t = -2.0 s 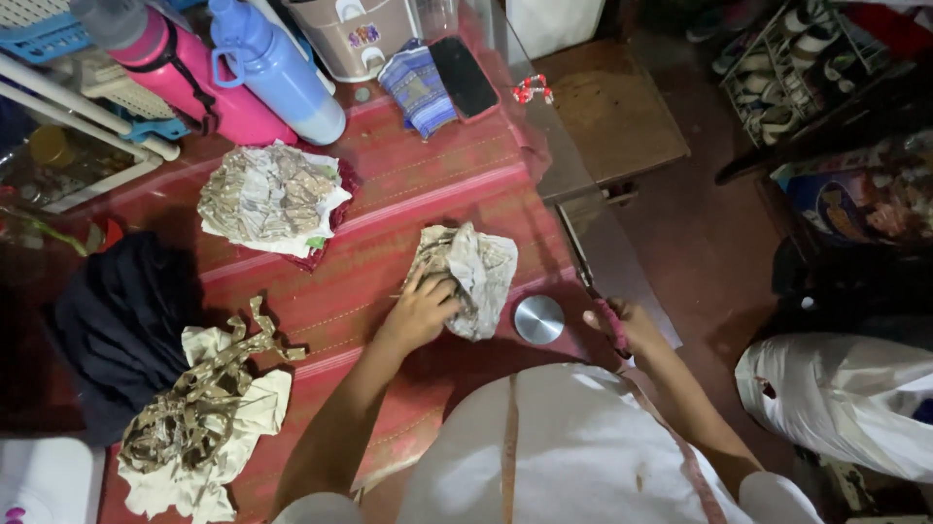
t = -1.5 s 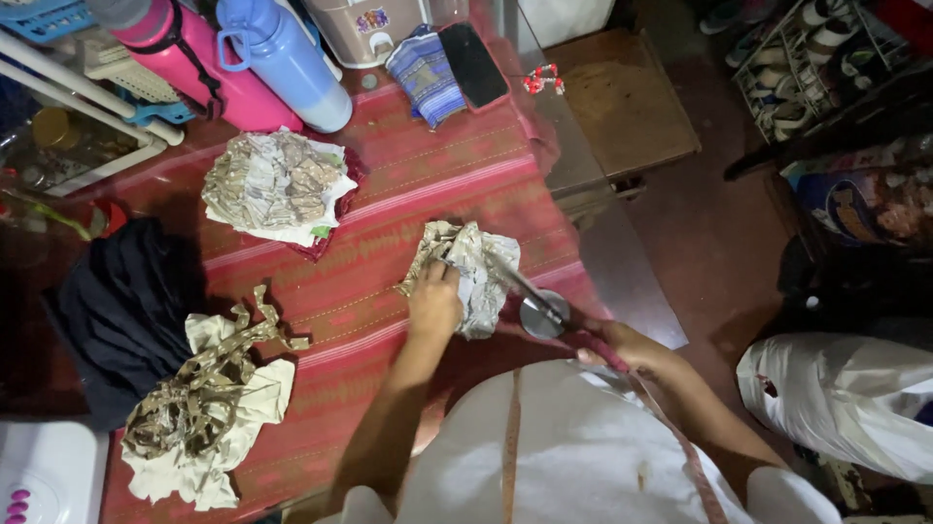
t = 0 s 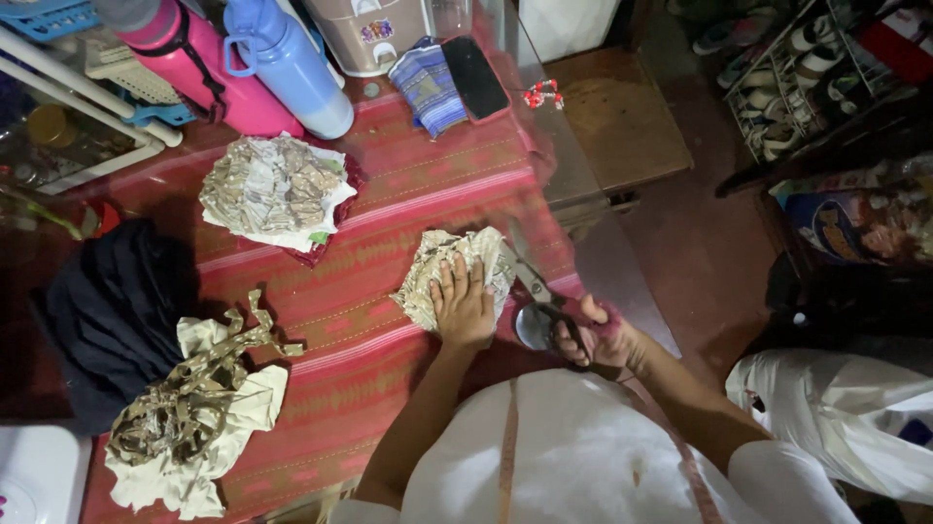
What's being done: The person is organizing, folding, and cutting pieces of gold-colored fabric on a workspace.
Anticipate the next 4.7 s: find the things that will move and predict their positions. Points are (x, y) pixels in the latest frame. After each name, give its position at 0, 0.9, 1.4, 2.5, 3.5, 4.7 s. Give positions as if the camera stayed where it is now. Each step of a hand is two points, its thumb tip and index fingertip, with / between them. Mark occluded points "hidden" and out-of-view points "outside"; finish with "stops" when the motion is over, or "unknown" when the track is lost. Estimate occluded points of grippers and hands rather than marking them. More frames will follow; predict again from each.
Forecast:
left hand: (492, 291)/(480, 261) (502, 284)/(494, 268) (493, 274)/(491, 272) (495, 282)/(493, 286) (501, 278)/(501, 275) (505, 286)/(502, 280)
right hand: (586, 291)/(561, 334) (592, 295)/(569, 340) (586, 303)/(569, 349) (582, 293)/(561, 343) (562, 315)/(571, 335) (547, 303)/(573, 338)

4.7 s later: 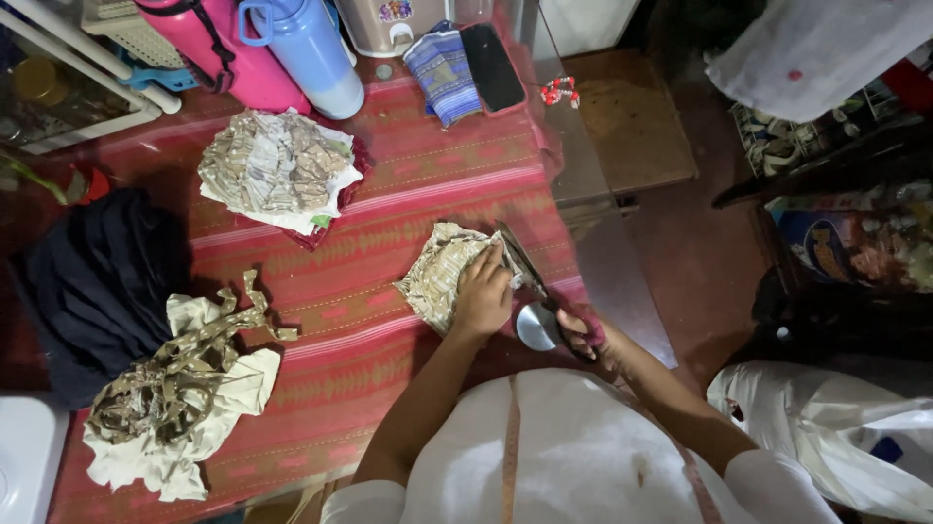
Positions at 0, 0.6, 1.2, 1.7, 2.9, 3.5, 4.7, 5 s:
scissors with pink and black handles: (550, 301) (566, 294) (568, 291) (583, 247) (586, 227) stops
round gold patterned fabric piece: (452, 274) (477, 279) (327, 172) (259, 159) (351, 304) (304, 358) (277, 385) (277, 385)
stack of cut gold, white and red fabric: (280, 170) (280, 170) (280, 170) (280, 170) (392, 251) (370, 264) (380, 271) (387, 262)
left hand: (510, 284)/(507, 278) (457, 269)/(429, 252) (314, 165)/(306, 141) (219, 173)/(200, 169) (339, 336)/(318, 329) (279, 373)/(260, 361) (385, 286)/(352, 245) (363, 288)/(346, 245)
right hand: (552, 305)/(575, 341) (561, 317)/(567, 322) (563, 315)/(565, 302) (580, 290)/(608, 278) (540, 262)/(547, 239) (376, 289)/(376, 268) (405, 265)/(397, 258) (325, 299)/(314, 277)

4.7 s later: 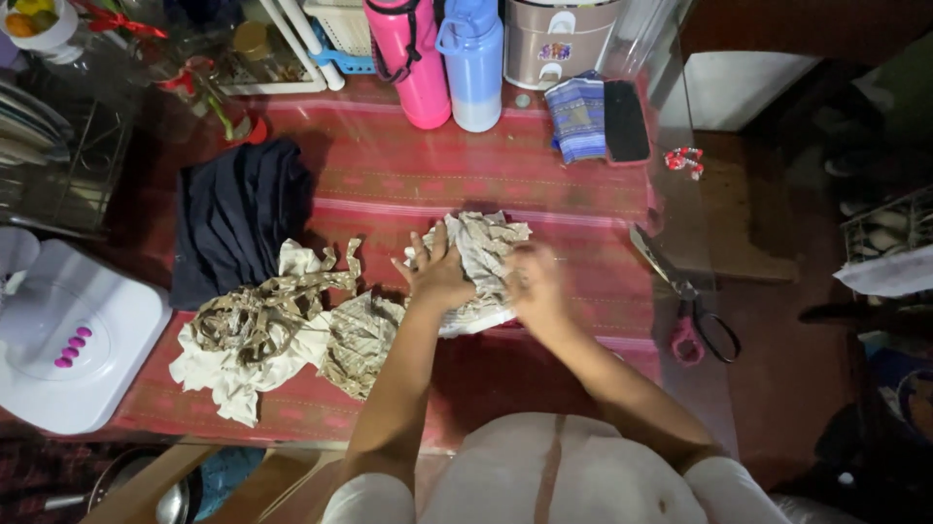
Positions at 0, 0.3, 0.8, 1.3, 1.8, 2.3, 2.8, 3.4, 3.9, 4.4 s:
round gold patterned fabric piece: (359, 344) (359, 344) (359, 344) (355, 343) (362, 344) (362, 344) (362, 344) (371, 340) (469, 243) (473, 264)
stack of cut gold, white and red fabric: (475, 271) (478, 262) (454, 266) (450, 274) (447, 270) (451, 266) (445, 271) (448, 280) (470, 288) (482, 287)
left hand: (480, 284)/(460, 240) (456, 280)/(453, 238) (453, 294)/(427, 258) (425, 318)/(419, 316) (495, 254)/(489, 236) (472, 288)/(434, 257) (452, 313)/(419, 273) (361, 358)/(326, 354) (456, 247)/(418, 212) (448, 277)/(413, 248)
right hand: (508, 270)/(505, 262) (427, 279)/(423, 257) (471, 249)/(470, 222) (465, 260)/(471, 222) (490, 260)/(479, 218) (460, 267)/(456, 228) (436, 299)/(435, 255) (436, 308)/(437, 252) (444, 309)/(448, 265) (447, 326)/(470, 293)

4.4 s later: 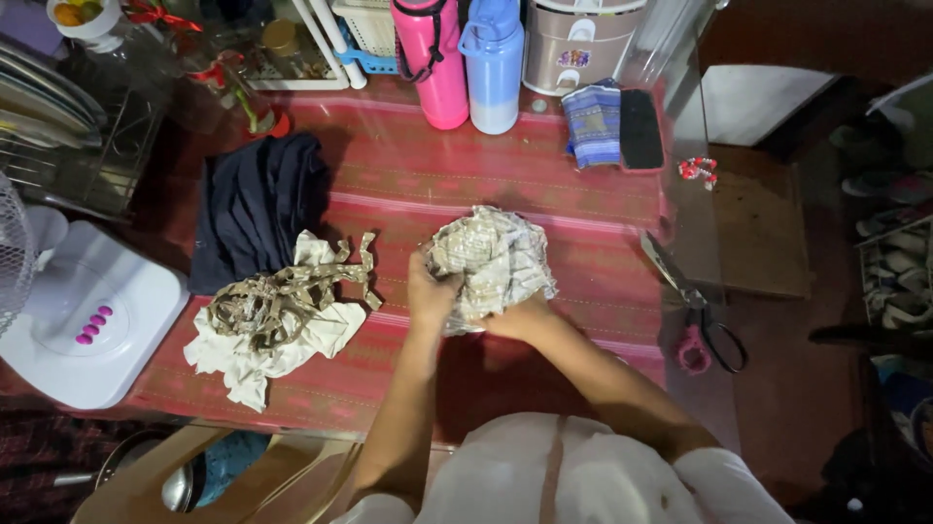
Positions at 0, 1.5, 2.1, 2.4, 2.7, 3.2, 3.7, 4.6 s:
stack of cut gold, white and red fabric: (499, 282) (473, 275) (482, 272) (482, 267) (482, 267) (479, 270) (483, 269) (487, 264)
blue striped cloth: (592, 125) (592, 125) (592, 125) (592, 125) (592, 125) (592, 125) (592, 125) (590, 90)
left hand: (463, 274)/(430, 243) (488, 314)/(432, 274) (416, 262)/(430, 237) (486, 256)/(480, 234) (490, 267)/(463, 237) (486, 285)/(443, 251) (478, 279)/(437, 250) (531, 275)/(500, 226)
right hand: (460, 321)/(484, 290) (487, 242)/(490, 214) (524, 208)/(525, 194) (472, 251)/(467, 226) (485, 259)/(482, 231) (486, 259)/(494, 220) (511, 257)/(520, 221) (519, 135)/(556, 113)

